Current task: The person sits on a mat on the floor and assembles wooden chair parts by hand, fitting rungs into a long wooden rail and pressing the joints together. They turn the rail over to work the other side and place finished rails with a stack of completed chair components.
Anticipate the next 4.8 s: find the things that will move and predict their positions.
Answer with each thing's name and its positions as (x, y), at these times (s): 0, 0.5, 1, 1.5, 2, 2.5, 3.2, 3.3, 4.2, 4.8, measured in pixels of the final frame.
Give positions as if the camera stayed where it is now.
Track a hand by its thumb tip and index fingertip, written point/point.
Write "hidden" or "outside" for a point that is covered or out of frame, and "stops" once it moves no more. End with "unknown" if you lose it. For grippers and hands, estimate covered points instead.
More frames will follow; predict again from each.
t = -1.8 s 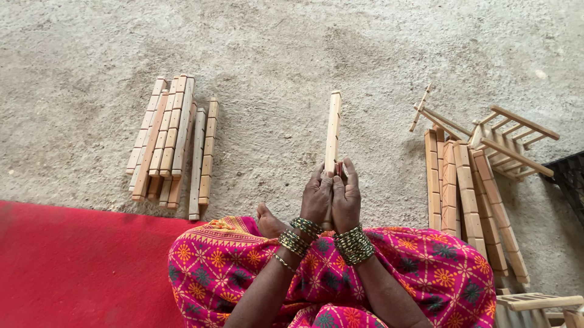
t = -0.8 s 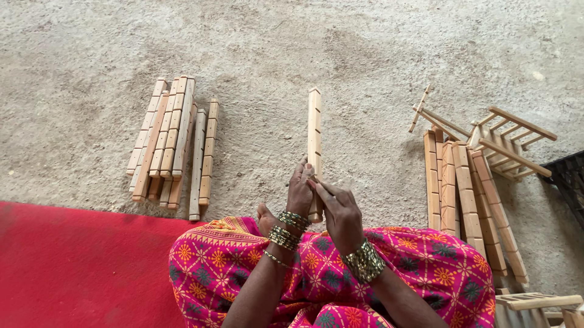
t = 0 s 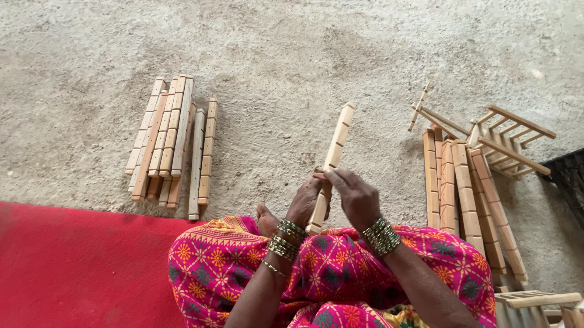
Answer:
notched wooden rail: (331, 167) (335, 173) (326, 172) (333, 174) (337, 188) (331, 172) (331, 171) (331, 173) (338, 195) (338, 199)
small reddish-brown sandpaper piece: (321, 171) (342, 144) (312, 189) (321, 184) (371, 120) (333, 148) (313, 185) (316, 190) (364, 136) (371, 135)
left hand: (320, 178)/(330, 184) (319, 188)/(326, 185) (316, 184)/(325, 185) (331, 204)/(327, 185) (334, 218)/(330, 191) (318, 188)/(324, 178) (324, 195)/(328, 185) (323, 203)/(327, 180) (324, 229)/(325, 201) (320, 228)/(324, 202)
right hand: (339, 181)/(328, 170) (350, 149)/(349, 143) (329, 198)/(320, 194) (334, 185)/(331, 178) (375, 131)/(372, 125) (345, 154)/(339, 147) (330, 196)/(325, 188) (331, 189)/(327, 184) (367, 135)/(373, 137) (378, 137)/(377, 131)

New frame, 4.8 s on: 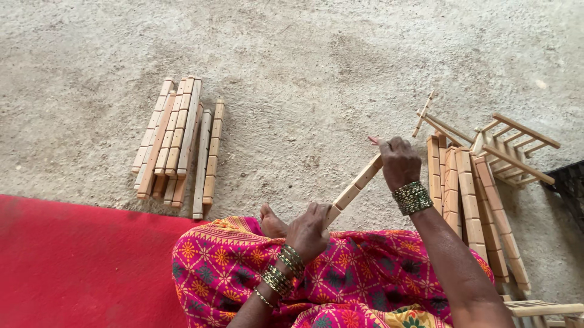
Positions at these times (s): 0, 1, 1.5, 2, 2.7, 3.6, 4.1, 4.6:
notched wooden rail: (340, 203) (333, 197) (347, 202) (333, 202) (335, 206) (340, 185) (351, 164) (358, 174)
small reddish-brown sandpaper piece: (375, 140) (342, 168) (388, 142) (356, 156) (359, 149) (352, 138) (356, 131) (390, 110)
left hand: (322, 232)/(327, 206) (320, 223)/(303, 180) (326, 236)/(330, 211) (324, 213)/(331, 217) (332, 223)/(336, 215) (327, 193)/(340, 194) (336, 170)/(349, 170) (354, 181)/(355, 188)
right hand: (382, 143)/(381, 137) (350, 172)/(359, 175) (403, 154)/(396, 144) (368, 158)/(366, 155) (364, 150)/(371, 155) (363, 144)/(366, 145) (362, 150)/(359, 137) (399, 117)/(403, 123)

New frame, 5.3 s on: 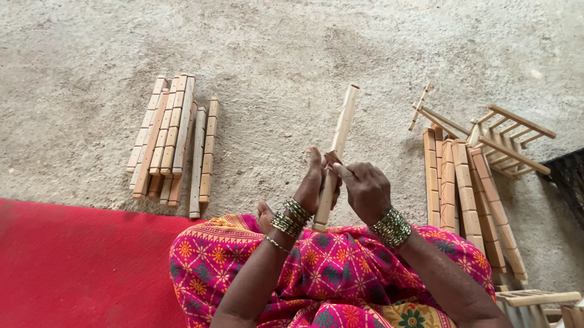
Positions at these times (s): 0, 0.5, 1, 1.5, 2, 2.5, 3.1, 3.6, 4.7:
notched wooden rail: (336, 157) (333, 159) (324, 160) (338, 169) (328, 167) (329, 174) (338, 186) (321, 174) (310, 182)
small reddish-brown sandpaper piece: (331, 159) (336, 154) (327, 166) (341, 142) (328, 183) (336, 154) (372, 117) (318, 196) (310, 201)
left hand: (309, 148)/(335, 173) (313, 154)/(335, 170) (315, 160)/(334, 170) (331, 174)/(342, 185) (314, 167)/(329, 184) (327, 175)/(334, 181) (330, 188)/(346, 187) (312, 176)/(328, 179) (304, 178)/(315, 180)
right hand: (339, 176)/(337, 173) (351, 157)/(350, 157) (341, 181)/(333, 175) (358, 148)/(358, 154) (335, 182)/(333, 181) (351, 161)/(349, 161) (378, 130)/(379, 131) (328, 193)/(323, 188) (324, 215)/(317, 208)

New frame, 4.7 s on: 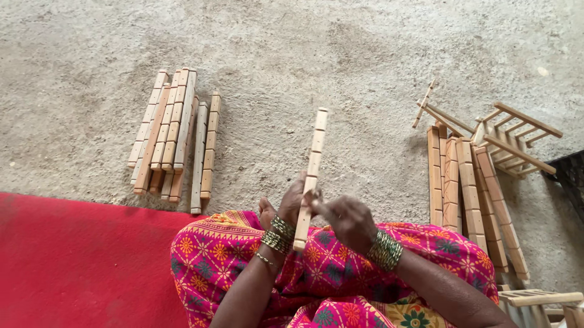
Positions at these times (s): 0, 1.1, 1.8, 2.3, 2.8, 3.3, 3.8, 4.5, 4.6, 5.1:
notched wooden rail: (311, 179) (337, 202) (323, 170) (323, 172) (333, 191) (338, 200) (339, 200) (330, 190) stops
small reddish-brown sandpaper piece: (311, 198) (374, 120) (317, 202) (318, 199) (341, 153) (378, 122) (380, 126) (360, 144) (325, 180) (384, 133)
left hand: (306, 175)/(316, 176) (327, 198)/(349, 199) (314, 166)/(334, 167) (313, 169)/(333, 174) (328, 182)/(342, 193) (337, 214)/(341, 185) (339, 217)/(338, 186) (325, 214)/(323, 195) (320, 211)/(319, 194) (326, 207)/(315, 193)
right hand: (325, 212)/(318, 205) (382, 128)/(387, 132) (322, 205)/(315, 199) (324, 205)/(331, 207) (354, 155)/(357, 158) (384, 130)/(388, 134) (385, 125)/(396, 136) (370, 150)/(373, 154) (338, 186)/(345, 186) (385, 144)/(381, 137)

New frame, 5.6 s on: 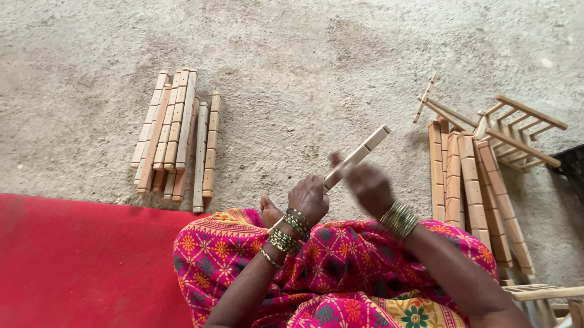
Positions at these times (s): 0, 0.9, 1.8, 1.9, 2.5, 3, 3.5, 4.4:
notched wooden rail: (328, 182) (323, 177) (330, 178) (331, 178) (335, 196) (313, 169) (320, 172) (333, 194)
small reddish-brown sandpaper piece: (337, 161) (365, 138) (375, 114) (371, 121) (370, 122) (311, 210) (320, 185) (348, 126)
left hand: (321, 196)/(319, 188) (314, 188)/(313, 178) (331, 199)/(323, 189) (333, 201)/(324, 191) (329, 196)/(339, 193) (306, 165)/(317, 173) (314, 168)/(329, 175) (324, 186)/(345, 200)
right hand: (349, 172)/(347, 166) (373, 143)/(379, 148) (387, 126)/(386, 121) (374, 132)/(383, 136) (382, 125)/(386, 130) (323, 211)/(321, 208) (328, 188)/(331, 190) (361, 132)/(367, 137)

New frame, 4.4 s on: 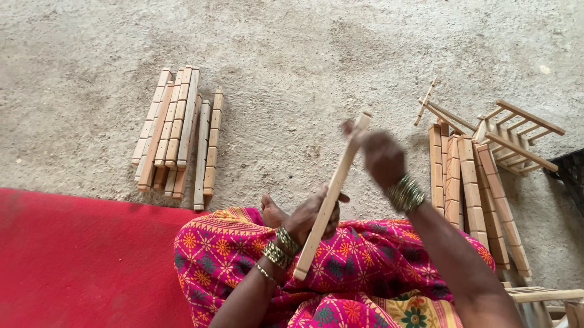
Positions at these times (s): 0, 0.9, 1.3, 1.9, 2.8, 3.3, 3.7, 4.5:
notched wooden rail: (333, 194) (320, 181) (326, 190) (322, 185) (329, 190) (330, 188) (313, 174) (323, 171)
small reddish-brown sandpaper piece: (349, 128) (316, 197) (351, 133) (336, 155) (361, 140) (338, 140) (300, 206) (311, 199)
left hand: (324, 186)/(344, 201) (313, 177)/(337, 180) (320, 197)/(334, 194) (321, 212)/(311, 197) (326, 213)/(317, 197) (322, 187)/(333, 186) (304, 166)/(319, 174) (320, 174)/(325, 174)
right hand: (362, 134)/(367, 139) (323, 203)/(320, 199) (359, 140)/(364, 145) (344, 159)/(346, 159) (364, 150)/(369, 152) (349, 150)/(345, 147) (314, 217)/(306, 214) (324, 206)/(319, 202)

